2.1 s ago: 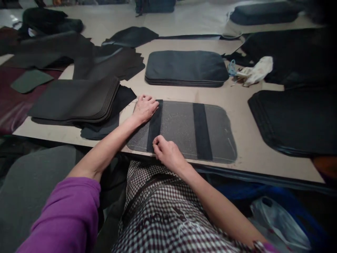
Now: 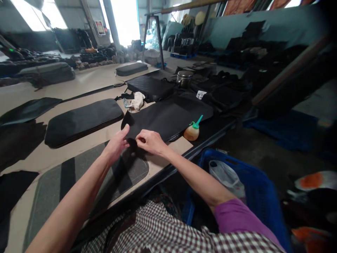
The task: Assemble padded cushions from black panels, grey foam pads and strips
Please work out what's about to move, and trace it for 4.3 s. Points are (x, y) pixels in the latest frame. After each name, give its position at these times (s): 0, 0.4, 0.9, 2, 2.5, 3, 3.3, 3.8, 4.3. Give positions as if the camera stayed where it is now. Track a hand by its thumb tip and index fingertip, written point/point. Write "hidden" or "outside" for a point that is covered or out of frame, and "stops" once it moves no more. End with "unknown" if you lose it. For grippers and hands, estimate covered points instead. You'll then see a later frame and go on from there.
black panel with printed lettering: (164, 119) (151, 131) (147, 132) (97, 173) (90, 178) (94, 176) (111, 168) (113, 169) (109, 170)
left hand: (131, 129)/(134, 132) (128, 137)/(127, 136) (114, 139)/(115, 136) (45, 194)/(40, 193) (38, 201)/(31, 203) (41, 201)/(37, 199) (38, 199)/(34, 202) (42, 201)/(29, 213) (42, 203)/(27, 217)
right hand: (138, 140)/(137, 142) (169, 113)/(172, 110) (165, 111)/(170, 111) (137, 153)/(145, 153) (135, 155)/(142, 156) stops

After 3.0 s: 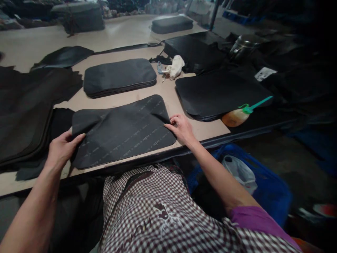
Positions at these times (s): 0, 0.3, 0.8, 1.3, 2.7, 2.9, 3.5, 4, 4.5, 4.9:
black panel with printed lettering: (124, 131) (132, 131) (134, 132) (133, 131) (133, 133) (133, 133) (133, 133) (133, 133) hidden hidden
plain dark panel: (22, 130) (22, 130) (22, 130) (22, 130) outside outside outside (45, 79) (127, 131) (126, 131)
left hand: (87, 135)/(83, 133) (85, 133)/(82, 135) (87, 136)/(80, 141) (88, 137)/(79, 143) (41, 124)/(35, 124) (39, 125)/(35, 123) (17, 116)/(12, 119) outside (89, 139)/(83, 144) (86, 138)/(81, 141)
right hand: (167, 124)/(173, 126) (167, 125)/(173, 125) (167, 125)/(174, 125) (167, 125)/(174, 126) (168, 126)/(163, 119) (168, 126)/(163, 120) (173, 120)/(170, 112) (161, 108)/(155, 108) (167, 128)/(174, 118) (168, 131)/(172, 120)

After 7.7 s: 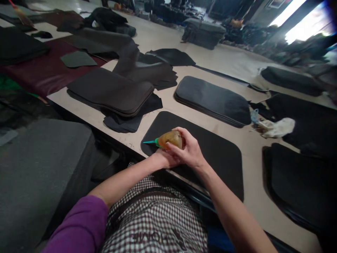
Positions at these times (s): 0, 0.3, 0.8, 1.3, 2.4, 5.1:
glue bottle with green nozzle: (170, 140) (177, 126) (195, 118) (270, 157) (309, 245) outside
left hand: (183, 156)/(187, 146) (191, 162)/(190, 147) (192, 161)/(191, 146) (190, 161)/(193, 148) (189, 158)/(191, 147) (145, 134)/(147, 126)
right hand: (168, 144)/(173, 132) (173, 129)/(180, 120) (192, 116)/(201, 111) (264, 153)/(275, 152) (307, 240)/(299, 229) (270, 207)/(261, 195)

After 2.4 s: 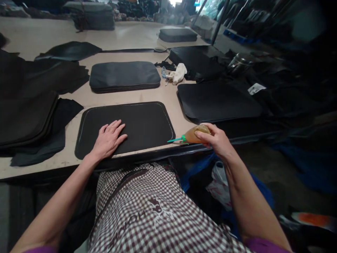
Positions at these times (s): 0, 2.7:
glue bottle with green nozzle: (196, 135) (220, 123)
left hand: (125, 136)/(126, 126) (70, 144)/(71, 135)
right hand: (195, 133)/(196, 130) (182, 129)/(180, 125)

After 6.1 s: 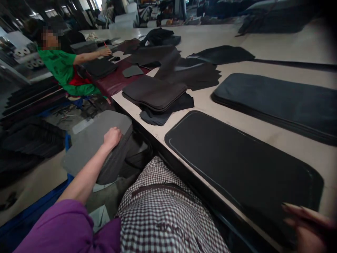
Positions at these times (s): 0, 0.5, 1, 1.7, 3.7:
grey foam pad: (95, 141) (92, 142) (120, 147) (170, 155) (232, 156)
left hand: (122, 134)/(121, 136) (113, 128)/(112, 131) unknown

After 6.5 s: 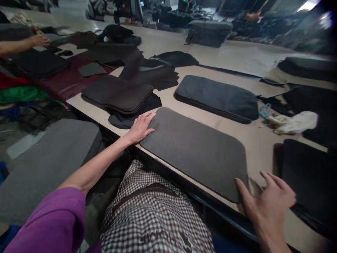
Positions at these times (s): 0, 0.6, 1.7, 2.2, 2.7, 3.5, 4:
glue bottle with green nozzle: outside outside outside outside outside (264, 164) (188, 131)
left hand: (153, 129)/(155, 117) (167, 137)/(172, 126) (168, 139)/(173, 129) (168, 139)/(173, 129) (166, 140)/(174, 131) (168, 140)/(175, 131) (181, 151)/(183, 138)

